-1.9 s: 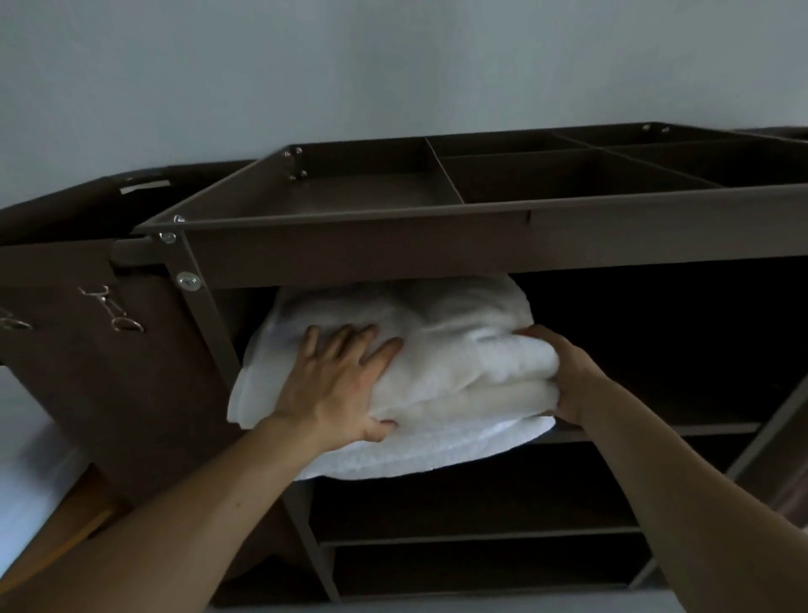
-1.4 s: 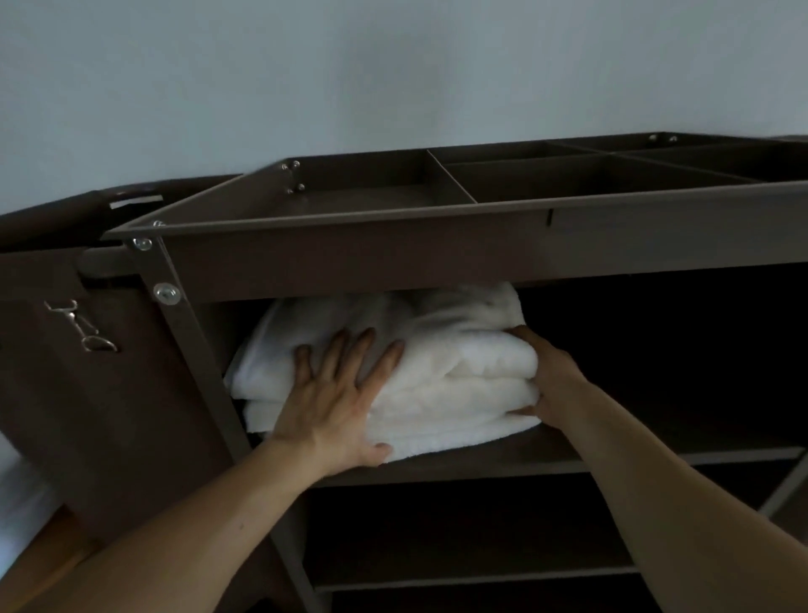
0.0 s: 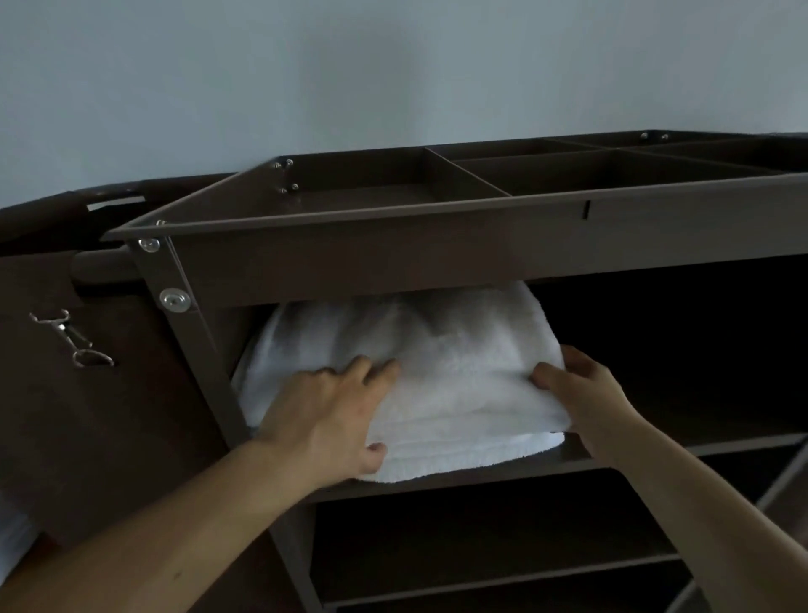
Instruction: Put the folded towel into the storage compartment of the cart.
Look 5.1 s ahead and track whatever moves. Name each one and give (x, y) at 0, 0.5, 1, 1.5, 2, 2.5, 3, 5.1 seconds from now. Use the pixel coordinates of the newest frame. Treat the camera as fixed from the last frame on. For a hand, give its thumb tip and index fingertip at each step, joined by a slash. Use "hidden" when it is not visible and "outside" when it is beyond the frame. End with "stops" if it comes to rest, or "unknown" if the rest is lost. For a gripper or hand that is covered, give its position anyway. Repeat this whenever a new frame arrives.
folded white towel stack: (407, 379) (402, 380) (373, 386) stops
folded white towel stack: (13, 537) (13, 537) (13, 537) (13, 537) (13, 537) (7, 574) outside hidden
left hand: (393, 433)/(405, 345) (373, 467)/(389, 351) (137, 574)/(189, 407) unknown
right hand: (528, 376)/(528, 357) (517, 371)/(519, 365) (300, 485)/(370, 382) unknown

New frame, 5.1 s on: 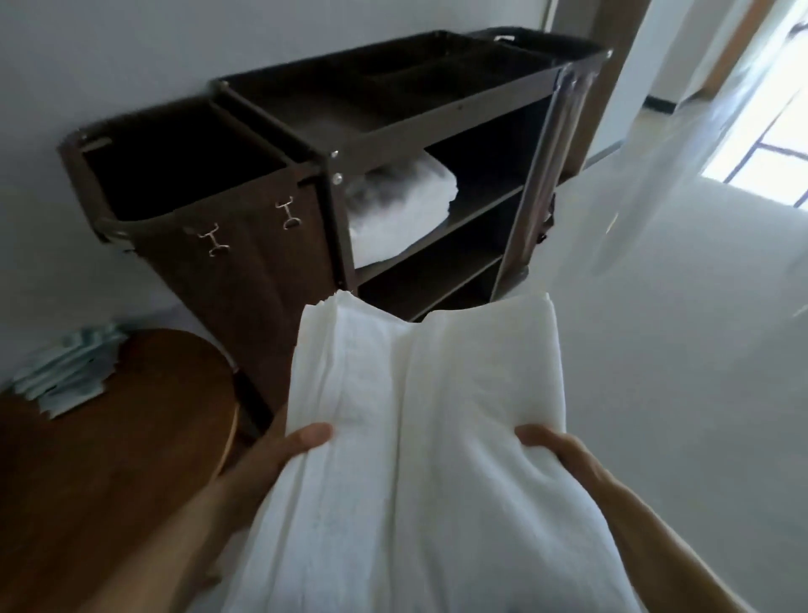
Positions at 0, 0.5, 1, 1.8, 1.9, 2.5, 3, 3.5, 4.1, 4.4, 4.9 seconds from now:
folded white towel stack: hidden hidden (582, 252) (584, 176) (565, 177) (537, 188) (513, 163) (512, 165) (526, 158) stops

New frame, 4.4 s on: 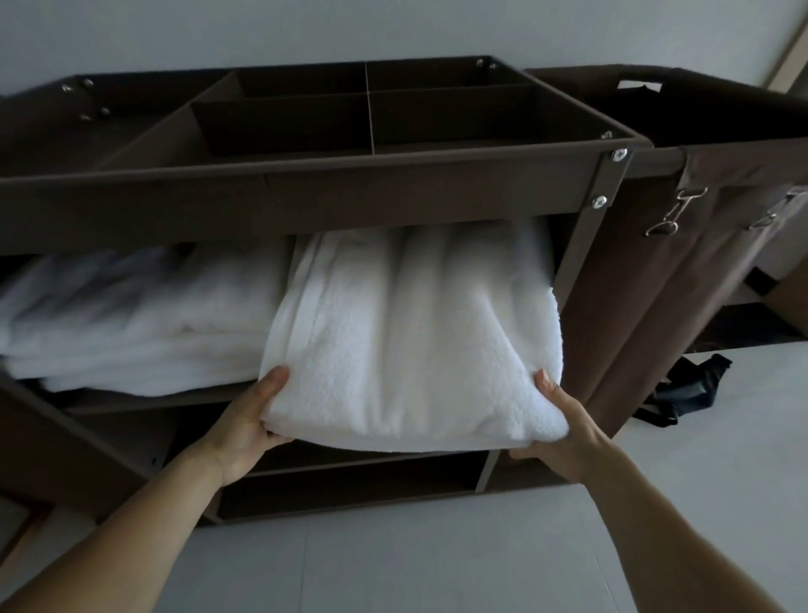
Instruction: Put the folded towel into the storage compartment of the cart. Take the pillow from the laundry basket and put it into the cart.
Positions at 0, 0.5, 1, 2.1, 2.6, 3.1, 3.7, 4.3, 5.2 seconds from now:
folded white towel stack: (414, 336) (414, 339) (411, 304) (414, 290) (406, 294) (404, 296) (391, 290) (282, 309) hidden
left hand: (289, 370)/(305, 361) (309, 365)/(316, 350) (368, 279)/(339, 282) (368, 324)/(373, 237) (355, 314)/(322, 273) (357, 269)/(343, 239) (316, 298)/(309, 259) outside unknown
right hand: (537, 379)/(488, 387) (509, 370)/(502, 364) (458, 258)/(495, 246) (456, 318)/(451, 243) (442, 319)/(491, 260) (425, 273)/(458, 227) (372, 296)/(398, 254) outside unknown

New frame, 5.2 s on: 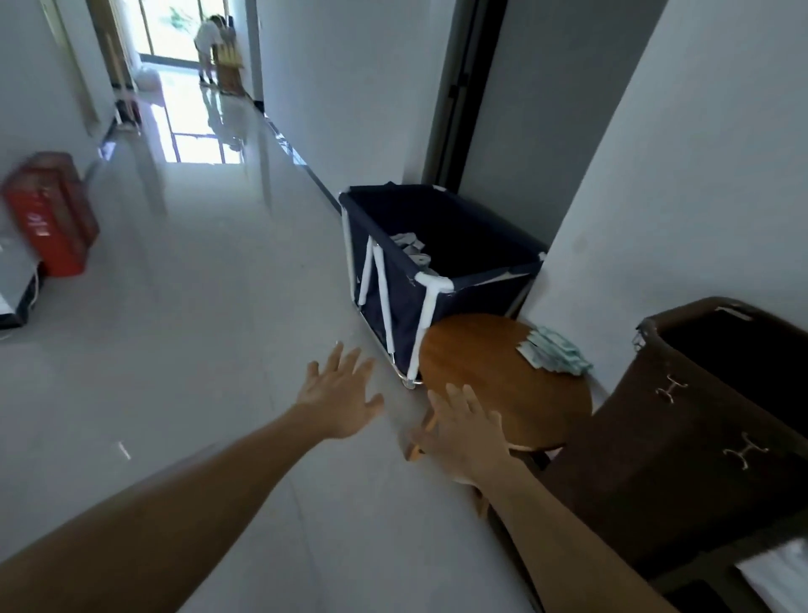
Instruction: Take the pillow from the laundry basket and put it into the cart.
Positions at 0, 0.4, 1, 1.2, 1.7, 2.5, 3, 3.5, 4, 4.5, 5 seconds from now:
white pillow with dark piping: (412, 249) (412, 249) (412, 249) (412, 249) (412, 249) (412, 249) (409, 263) (416, 265) (414, 287) (416, 283) (434, 231)
left hand: (384, 392)/(371, 352) (388, 315)/(379, 291) (383, 226)/(377, 210) (381, 204)/(377, 188) (402, 198)/(404, 187) (404, 237)/(399, 233) (398, 252)/(397, 252) (410, 264)/(411, 267) (414, 275)/(402, 282) (417, 275)/(414, 276) (432, 227)/(435, 229)
right hand: (411, 421)/(432, 386) (397, 331)/(413, 314) (386, 242)/(398, 233) (384, 221)/(397, 215) (405, 207)/(418, 208) (407, 239)/(420, 250) (409, 260)/(415, 272) (420, 258)/(418, 263) (430, 299)/(444, 318) (428, 299)/(430, 307) (447, 245)/(452, 246)

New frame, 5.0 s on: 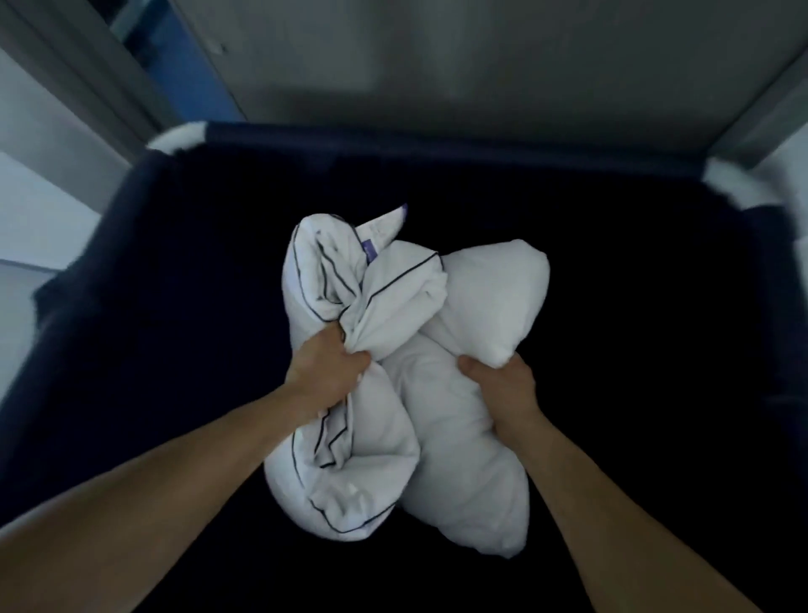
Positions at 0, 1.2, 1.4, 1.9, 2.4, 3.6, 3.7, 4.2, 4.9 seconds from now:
white pillow with dark piping: (407, 386) hidden outside outside outside outside outside outside outside

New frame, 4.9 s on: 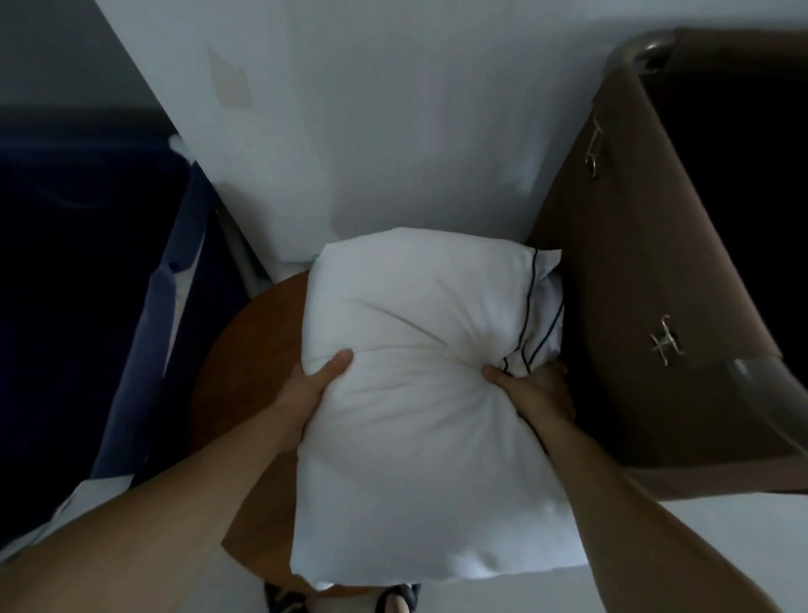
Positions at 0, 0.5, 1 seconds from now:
white pillow with dark piping: (432, 404) (349, 421) (356, 429)
left hand: (354, 346)/(335, 344) (258, 354)/(214, 324) (380, 408)/(375, 342)
right hand: (478, 369)/(549, 366) (423, 396)/(465, 384) (386, 367)/(439, 320)

